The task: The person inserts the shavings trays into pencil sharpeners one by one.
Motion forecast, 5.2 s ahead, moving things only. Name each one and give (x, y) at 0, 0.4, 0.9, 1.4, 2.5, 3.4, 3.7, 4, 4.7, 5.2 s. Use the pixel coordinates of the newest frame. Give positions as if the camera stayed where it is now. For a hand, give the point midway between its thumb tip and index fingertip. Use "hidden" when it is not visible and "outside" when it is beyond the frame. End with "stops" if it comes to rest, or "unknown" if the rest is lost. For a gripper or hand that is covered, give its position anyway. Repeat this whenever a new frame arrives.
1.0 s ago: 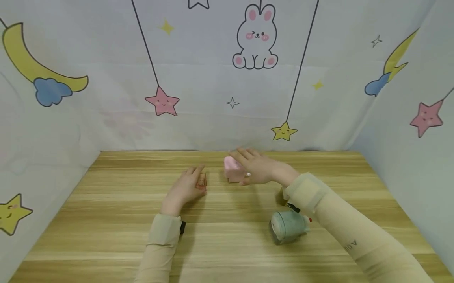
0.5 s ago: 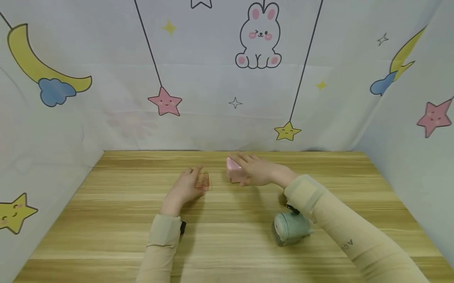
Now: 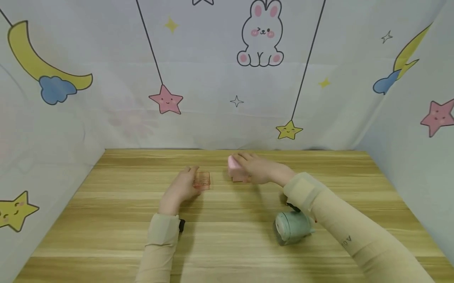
pink pencil sharpener: (238, 167) (237, 167) (236, 167) (237, 167) (235, 169) (231, 171) stops
transparent pink shavings tray: (203, 180) (202, 181) (204, 182) (208, 181) (213, 181) (216, 181) stops
left hand: (196, 177) (194, 179) (197, 182) (200, 181) (205, 183) (208, 183) (210, 183) stops
right hand: (234, 167) (233, 164) (229, 164) (230, 166) (228, 169) (226, 173) stops

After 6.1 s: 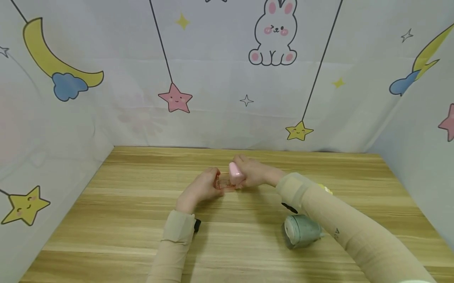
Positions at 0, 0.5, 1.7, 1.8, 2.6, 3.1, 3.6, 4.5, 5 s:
left hand: (219, 183) (220, 184) (227, 184) (227, 183) (230, 180) (230, 179) (231, 179) (231, 176) (230, 171)

